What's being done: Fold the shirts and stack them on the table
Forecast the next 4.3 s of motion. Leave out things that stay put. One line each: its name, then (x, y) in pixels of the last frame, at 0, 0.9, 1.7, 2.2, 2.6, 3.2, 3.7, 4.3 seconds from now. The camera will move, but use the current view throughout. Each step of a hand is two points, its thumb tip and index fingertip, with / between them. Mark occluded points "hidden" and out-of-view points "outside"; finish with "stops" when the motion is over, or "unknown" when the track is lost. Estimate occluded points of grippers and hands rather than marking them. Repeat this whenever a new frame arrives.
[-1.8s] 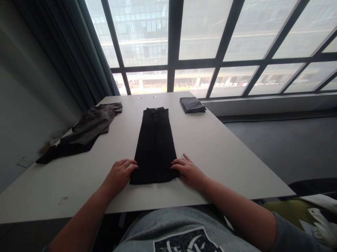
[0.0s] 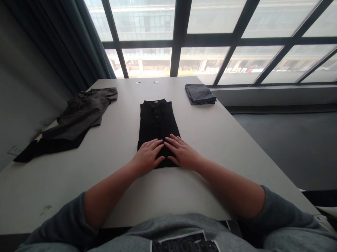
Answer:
black polo shirt: (157, 131) (159, 133) (162, 143) (162, 147) (162, 147) (162, 145) (163, 152) (163, 153)
left hand: (163, 157)/(164, 146) (150, 150)/(152, 139) (144, 137)/(143, 130) (149, 115)/(147, 107) (151, 107)/(147, 102) (153, 103)/(151, 99) (146, 124)/(150, 122) (141, 127)/(147, 122)
right hand: (169, 156)/(163, 143) (174, 150)/(169, 140) (181, 137)/(178, 131) (169, 112)/(169, 109) (172, 106)/(171, 105) (171, 104)/(173, 97) (178, 123)/(174, 120) (180, 124)/(177, 122)

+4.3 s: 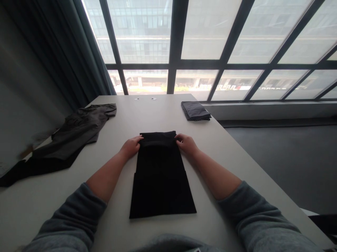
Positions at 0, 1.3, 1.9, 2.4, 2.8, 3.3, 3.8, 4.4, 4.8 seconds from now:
left hand: (138, 144)/(145, 139) (140, 141)/(141, 141) (150, 146)/(149, 137) (144, 139)/(141, 132) (147, 132)/(145, 133) (146, 127)/(144, 130) (145, 129)/(142, 130) (142, 129)/(140, 131) (137, 131)/(138, 131)
right hand: (177, 141)/(174, 139) (176, 142)/(175, 143) (178, 144)/(175, 143) (177, 141)/(176, 141) (172, 131)/(173, 133) (174, 126)/(174, 129) (176, 128)/(175, 132) (178, 128)/(176, 132) (179, 133)/(177, 130)

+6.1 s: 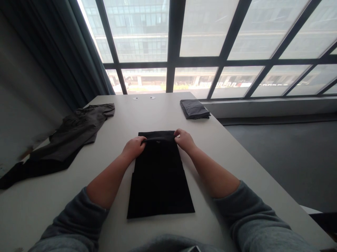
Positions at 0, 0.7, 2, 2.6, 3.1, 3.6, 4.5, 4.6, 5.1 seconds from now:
black polo shirt: (160, 172) (159, 173) (157, 171) (159, 175) (158, 161) (159, 150) (158, 151) (159, 151) (160, 165)
left hand: (145, 142)/(148, 140) (152, 137)/(152, 132) (134, 211)/(145, 208) (132, 208)/(141, 208) (134, 159)/(136, 157) (142, 134)/(142, 134) (157, 142)/(155, 136) (156, 141)/(154, 136) (153, 154)/(149, 146)
right hand: (177, 138)/(174, 136) (165, 139)/(163, 131) (187, 204)/(174, 198) (192, 203)/(183, 201) (181, 153)/(181, 152) (173, 133)/(173, 134) (160, 143)/(162, 136) (161, 143)/(163, 136) (165, 156)/(167, 145)

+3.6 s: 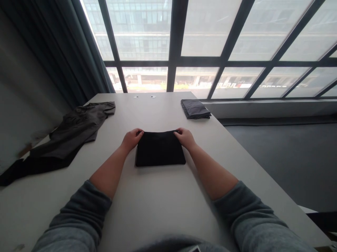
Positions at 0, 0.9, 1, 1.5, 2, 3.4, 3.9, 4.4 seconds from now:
black polo shirt: (160, 148) (159, 150) (160, 150) (161, 164) (163, 163) (162, 163) (161, 166) (163, 166)
left hand: (143, 132)/(143, 133) (158, 141)/(155, 135) (157, 140)/(155, 135) (154, 153)/(150, 144) (165, 166)/(164, 153) (145, 147)/(142, 140) (144, 145)/(143, 141) (145, 147)/(147, 147)
right hand: (174, 132)/(173, 133) (161, 142)/(163, 135) (162, 142)/(164, 135) (166, 155)/(168, 144) (167, 162)/(167, 149) (176, 152)/(175, 141) (177, 155)/(172, 143) (178, 156)/(173, 140)

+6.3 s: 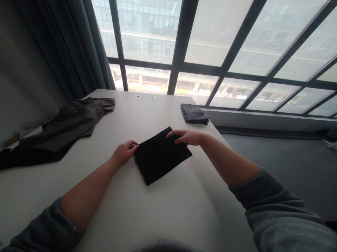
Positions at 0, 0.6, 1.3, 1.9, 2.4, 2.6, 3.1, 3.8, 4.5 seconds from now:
black polo shirt: (162, 155) (174, 119) (194, 111) stops
gray printed T-shirt: (73, 124) (73, 124) (73, 124) (73, 124) (73, 124) (73, 122) (76, 120) (122, 131) (122, 135)
left hand: (138, 147)/(138, 147) (137, 147)/(138, 147) (138, 147)/(139, 148) (137, 148)/(139, 149) (93, 140)/(92, 137) (67, 143)/(59, 142) (87, 130)/(89, 128) (137, 156)/(138, 149) (118, 154)/(121, 155)
right hand: (175, 144)/(167, 138) (180, 107)/(176, 102) (195, 115)/(201, 111) (190, 129)/(191, 124) (183, 146)/(181, 141) (184, 147)/(181, 142) (183, 147)/(181, 142) (183, 148)/(180, 144) (165, 163)/(158, 165)

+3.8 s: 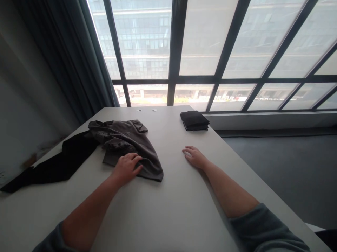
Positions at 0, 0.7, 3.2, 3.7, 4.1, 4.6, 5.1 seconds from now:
gray printed T-shirt: (126, 143) (127, 147) (156, 177) (156, 176) (156, 176) (157, 178) (158, 181)
left hand: (141, 166)/(142, 159) (124, 165)/(127, 166) (109, 132)/(105, 131) (113, 146)/(109, 147) unknown
right hand: (186, 155)/(182, 152) (168, 171)/(162, 173) (198, 152)/(197, 149) (208, 147)/(208, 144) (216, 150)/(216, 147) (169, 137)/(170, 133) (172, 133)/(175, 129)

